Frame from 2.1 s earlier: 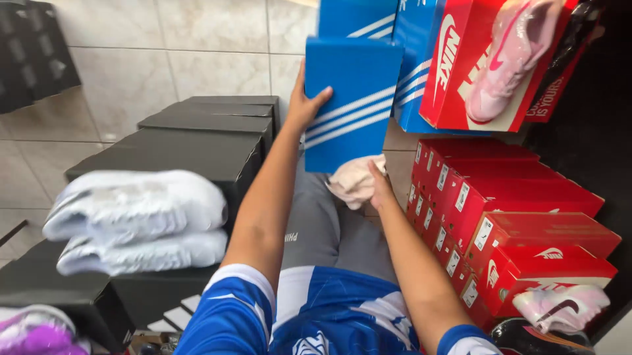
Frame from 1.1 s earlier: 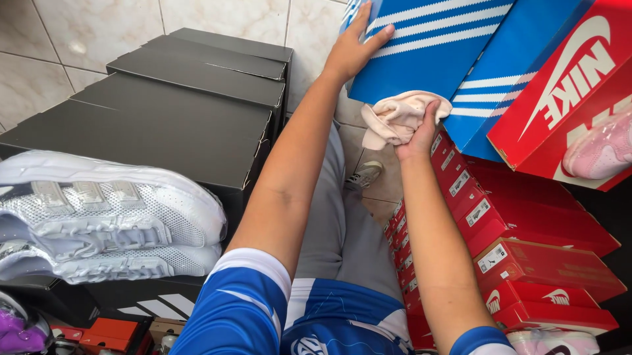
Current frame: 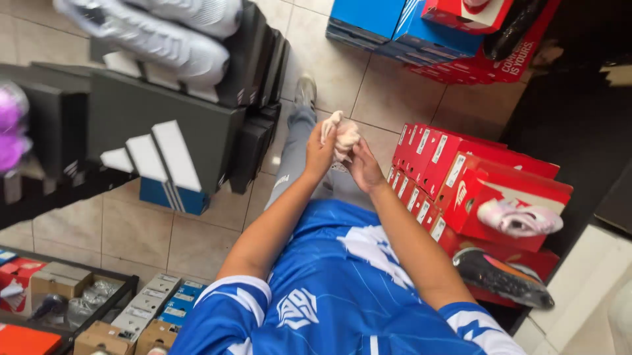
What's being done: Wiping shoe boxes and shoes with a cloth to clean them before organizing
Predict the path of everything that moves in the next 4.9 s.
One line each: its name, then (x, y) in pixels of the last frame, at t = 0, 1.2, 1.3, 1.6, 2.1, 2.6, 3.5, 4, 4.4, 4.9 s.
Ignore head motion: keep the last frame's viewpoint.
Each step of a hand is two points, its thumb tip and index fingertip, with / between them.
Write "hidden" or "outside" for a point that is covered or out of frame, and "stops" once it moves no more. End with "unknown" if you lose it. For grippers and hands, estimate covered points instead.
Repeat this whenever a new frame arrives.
pale pink cloth: (342, 135) (184, 290) (186, 289) (212, 267) (208, 259) (201, 243) (216, 193) (159, 248) (142, 300) (179, 273)
blue Adidas shoe box: (174, 195) (174, 195) (174, 195) (174, 195) (174, 195) (174, 195) (187, 199) (123, 265) (54, 335) (85, 241)
left hand: (335, 128)/(332, 120) (182, 297)/(176, 279) (181, 296)/(183, 278) (198, 273)/(196, 260) (191, 269)/(192, 258) (172, 271)/(175, 265) (176, 199)/(168, 205) (118, 277)/(111, 276) outside (20, 237)/outside
right hand: (351, 145)/(349, 127) (186, 320)/(179, 279) (185, 313)/(179, 278) (205, 280)/(200, 256) (218, 256)/(199, 251) (190, 242)/(204, 241) (210, 189)/(212, 188) (150, 241)/(155, 242) (147, 306)/(127, 286) (171, 267)/(167, 260)

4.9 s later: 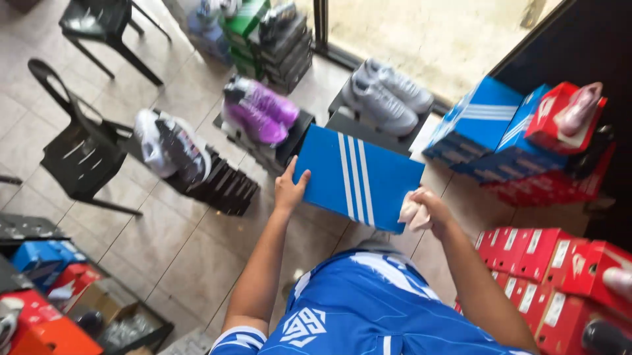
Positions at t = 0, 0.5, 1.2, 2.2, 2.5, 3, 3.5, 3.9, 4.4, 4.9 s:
pale pink cloth: (414, 211) (438, 173) (400, 129) (340, 130) (383, 137) (397, 134) (345, 158) (376, 145) (386, 134) (409, 162)
blue Adidas shoe box: (357, 178) (374, 160) (367, 157) (374, 156) (370, 156) (370, 156) (372, 155) (369, 160) stops
left hand: (310, 171)/(296, 156) (330, 152)/(319, 143) (329, 136)/(322, 134) (328, 136)/(322, 132) (338, 137)/(322, 132) (337, 137)/(321, 133) (327, 136)/(321, 134) stops
right hand: (412, 205)/(408, 201) (437, 155)/(447, 147) (389, 130)/(404, 117) (336, 139)/(336, 122) (373, 135)/(377, 142) (382, 127)/(390, 136) (338, 175)/(329, 153) (367, 159)/(363, 138) (374, 137)/(378, 121) (404, 167)/(406, 148)

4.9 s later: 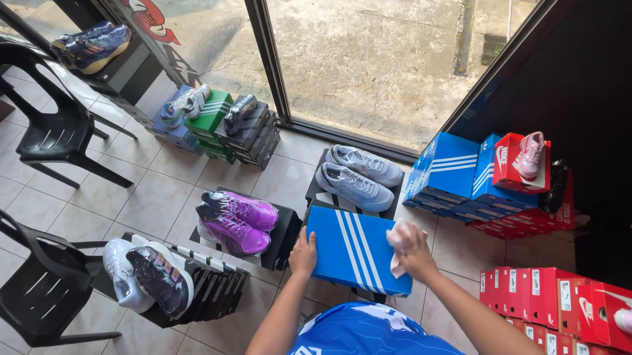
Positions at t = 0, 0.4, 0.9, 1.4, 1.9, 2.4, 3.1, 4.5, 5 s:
pale pink cloth: (401, 244) (412, 223) (413, 275) (410, 276) (394, 276) (308, 266) (289, 231) (293, 227) (271, 280)
blue Adidas shoe box: (357, 249) (358, 250) (357, 251) (358, 246) (353, 233) (352, 234) (353, 233) (357, 227) (356, 253)
left hand: (313, 233)/(305, 228) (313, 232)/(305, 228) (311, 234)/(303, 227) (314, 228)/(306, 220) (305, 219)/(298, 214) (305, 221)/(298, 215) (298, 229)/(300, 233) (312, 221)/(294, 220) (279, 274)/(276, 276)
right hand: (397, 249)/(394, 231) (415, 218)/(422, 216) (417, 271)/(421, 261) (415, 276)/(422, 261) (391, 280)/(394, 275) (297, 265)/(296, 268) (376, 241)/(411, 221) (390, 229)/(410, 212) (437, 261)/(424, 250)

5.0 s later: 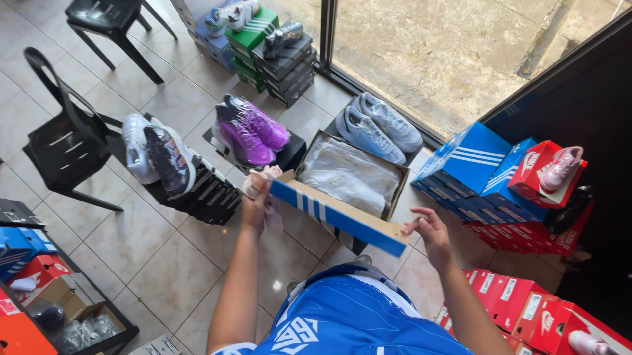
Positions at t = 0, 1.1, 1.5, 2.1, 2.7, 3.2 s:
pale pink cloth: (262, 187) (289, 242) (302, 208) (293, 214) (318, 206) (416, 233)
blue Adidas shoe box: (348, 189) (348, 201) (350, 203) (348, 198) (349, 198) (350, 174)
left hand: (270, 184)/(267, 186) (259, 222)/(252, 224) (272, 214)/(276, 211) (274, 215)/(277, 210) (273, 202)/(282, 201) (312, 165)/(298, 151)
right hand: (421, 221)/(412, 208) (296, 258)/(287, 246) (309, 221)/(305, 203) (296, 228)/(289, 207) (323, 232)/(307, 203) (409, 208)/(405, 210)

